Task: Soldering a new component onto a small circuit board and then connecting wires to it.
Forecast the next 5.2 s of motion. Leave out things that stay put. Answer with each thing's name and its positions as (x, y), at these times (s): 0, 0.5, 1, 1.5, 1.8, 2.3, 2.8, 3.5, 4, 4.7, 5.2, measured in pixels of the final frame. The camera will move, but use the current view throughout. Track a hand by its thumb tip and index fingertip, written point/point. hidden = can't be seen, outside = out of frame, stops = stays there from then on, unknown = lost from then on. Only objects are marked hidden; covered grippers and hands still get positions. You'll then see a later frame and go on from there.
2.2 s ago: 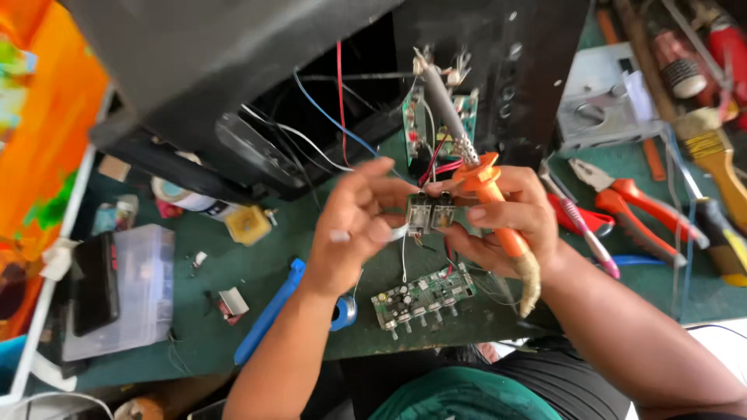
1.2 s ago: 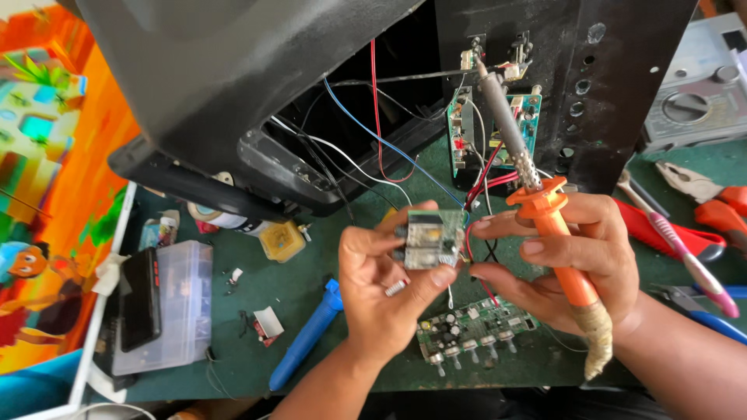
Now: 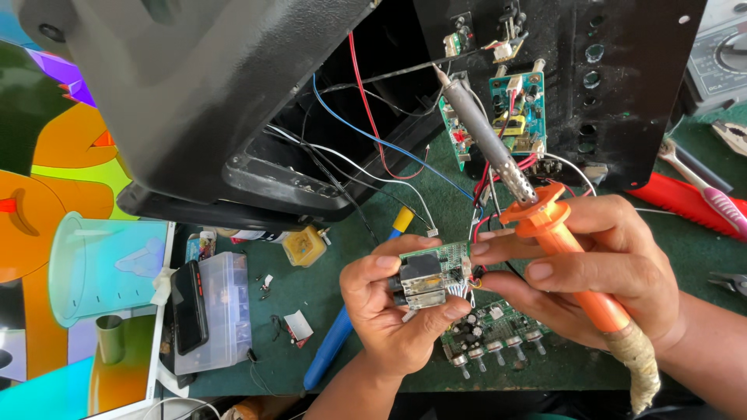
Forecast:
orange-handled soldering iron: (540, 215) (534, 217) (531, 215) (531, 221) (532, 221) (527, 224) (524, 225) (521, 219) (519, 221) stops
left hand: (459, 317)/(393, 275) (465, 327)/(388, 274) (471, 329)/(389, 282) (468, 327)/(390, 276) (466, 329)/(390, 278) (469, 333)/(388, 279) (474, 334)/(389, 283) (475, 329)/(391, 285) (475, 329)/(391, 282) (475, 334)/(393, 284) (469, 320)/(394, 283)
right hand: (498, 299)/(537, 280) (502, 296)/(527, 273) (507, 296)/(528, 271) (524, 289)/(487, 254) (502, 299)/(520, 282) (503, 300)/(518, 283) (498, 298)/(520, 282) (509, 298)/(516, 282) (511, 304)/(498, 262) (506, 297)/(512, 278) (507, 296)/(515, 282)

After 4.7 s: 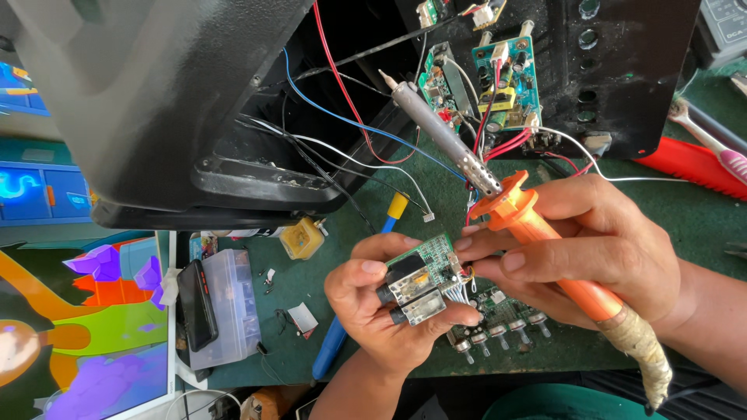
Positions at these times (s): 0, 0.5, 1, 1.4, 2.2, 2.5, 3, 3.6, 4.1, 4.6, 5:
orange-handled soldering iron: (507, 204) (507, 204) (510, 204) (512, 204) (509, 200) (510, 192) (511, 185) (527, 204) outside outside outside
small circuit board with two audio jacks: (423, 278) (421, 277) (421, 273) (421, 274) (417, 260) (418, 254) (418, 255) (396, 243) (348, 257) (377, 225) (394, 210)
left hand: (470, 326)/(379, 280) (463, 310)/(380, 278) (459, 308)/(380, 273) (459, 311)/(381, 271) (415, 304)/(377, 251) (400, 303)/(376, 249) (392, 301)/(380, 247) (385, 286)/(367, 225) (343, 281)/(333, 229) (356, 263)/(354, 200) (371, 242)/(375, 185)
right hand: (503, 283)/(507, 265) (503, 283)/(509, 269) (506, 285)/(511, 269) (503, 285)/(517, 269) (506, 278)/(515, 269) (503, 272)/(516, 258) (484, 267)/(523, 252) (489, 305)/(530, 272) outside unknown

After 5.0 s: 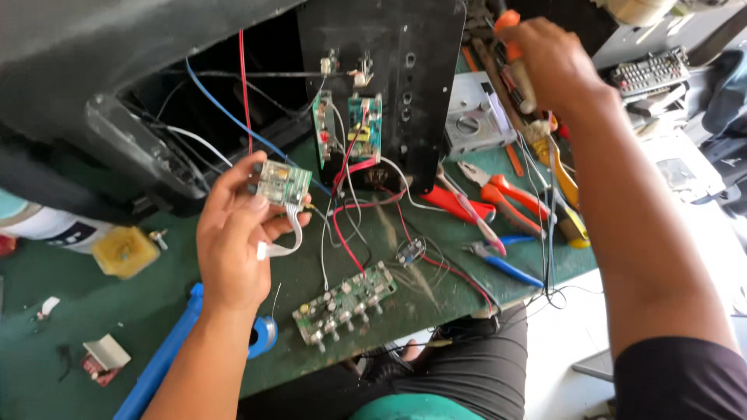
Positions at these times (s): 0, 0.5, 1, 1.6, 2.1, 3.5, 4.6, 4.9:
orange-handled soldering iron: (511, 35) (476, 19) hidden hidden hidden hidden hidden hidden
small circuit board with two audio jacks: (281, 184) (287, 195) (311, 187) (323, 255) (269, 302) (266, 225) (295, 283) (295, 283)
long green circuit board with knobs: (344, 303) (344, 303) (344, 303) (344, 303) (344, 303) (361, 233) (352, 236) (355, 231)
left hand: (261, 204)/(263, 165) (266, 204)/(268, 170) (290, 207)/(282, 168) (314, 318)/(293, 280) (278, 364)/(238, 334) (282, 197)/(273, 176) (294, 210)/(283, 169) (298, 217)/(295, 204)
right hand: (529, 68)/(501, 40) (512, 81)/(492, 45) (551, 195)/(545, 186) (367, 321)/(389, 304) (340, 364)/(341, 328) (340, 223)/(323, 197) (345, 231)/(325, 200) (349, 228)/(328, 195)

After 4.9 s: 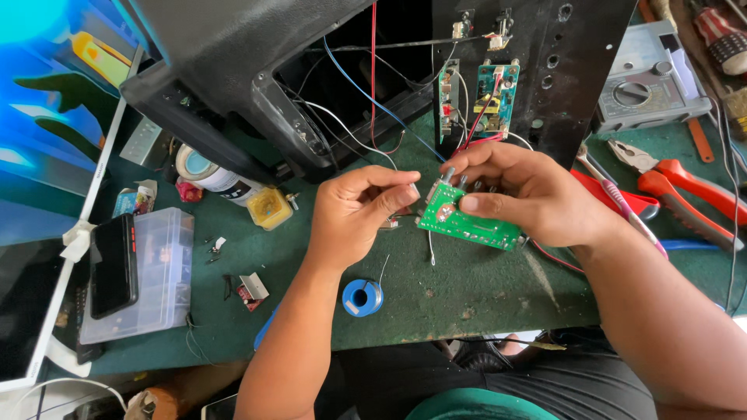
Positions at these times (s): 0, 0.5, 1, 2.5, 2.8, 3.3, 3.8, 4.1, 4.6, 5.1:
long green circuit board with knobs: (470, 218) (485, 225) (485, 223) (490, 227) (493, 230) (499, 233) (471, 226) (463, 217) (462, 215) (449, 195)
left hand: (415, 200)/(413, 187) (418, 214)/(420, 200) (414, 206)/(409, 213) (429, 231)/(435, 215) (428, 239)/(437, 222) (422, 247)/(425, 234) (415, 238)/(419, 223) (421, 225)/(417, 212) (420, 219)/(417, 202) (382, 188)/(384, 169)
right hand: (466, 217)/(448, 180) (476, 226)/(453, 187) (474, 224)/(451, 185) (485, 225)/(462, 189) (490, 230)/(469, 197) (490, 231)/(476, 197) (472, 228)/(465, 191) (460, 225)/(455, 185) (459, 225)/(454, 178) (499, 180)/(497, 140)

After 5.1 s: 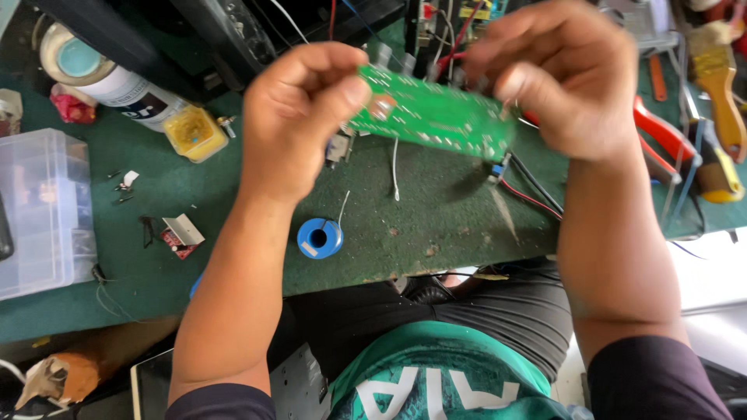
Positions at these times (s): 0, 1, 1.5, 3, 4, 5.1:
small circuit board with two audio jacks: (338, 147) (338, 147) hidden (326, 161) (343, 161) (343, 161)
long green circuit board with knobs: (430, 113) (375, 79) (426, 208) (411, 200) stops
left hand: (360, 92)/(361, 67) (284, 56)/(286, 35) (395, 240)/(401, 200) (310, 153)/(279, 159) (318, 125)/(338, 105) (368, 102)/(369, 92)
right hand: (503, 87)/(501, 38) (428, 254)/(446, 195) (459, 234)/(476, 191) (478, 130)/(490, 125) (485, 131)/(462, 118) (483, 132)/(485, 113)

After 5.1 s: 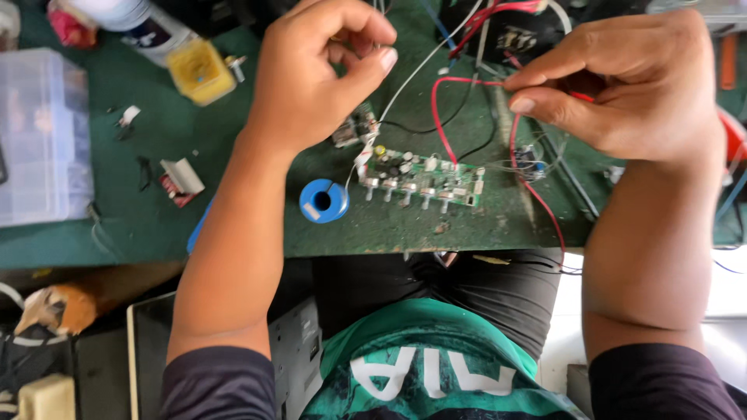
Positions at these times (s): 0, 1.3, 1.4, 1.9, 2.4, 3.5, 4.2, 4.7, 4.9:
small circuit board with two audio jacks: (354, 128) (354, 128) (354, 128) (371, 111) hidden hidden hidden hidden hidden
long green circuit board with knobs: (423, 178) (423, 178) (423, 178) (423, 178) (423, 178) (423, 178) (438, 189) (441, 161) (445, 157)
red and black power lead: outside outside outside outside (482, 7) (579, 18) (562, 32) (509, 3) (506, 5)
left hand: (384, 61)/(386, 49) (364, 43)/(371, 8) (368, 57)/(383, 31) (395, 135)/(391, 128) (415, 98)/(418, 51) (394, 74)/(366, 37) (409, 219)/(442, 162) (420, 203)/(473, 109) (423, 202)/(443, 117)
right hand: (510, 109)/(516, 87) (505, 69)/(505, 77) (576, 14)/(593, 29) (577, 65)/(579, 63) (530, 26)/outside (612, 112)/(584, 99) (585, 125)/(564, 112) (533, 103)/(524, 91) (505, 137)/(459, 95)

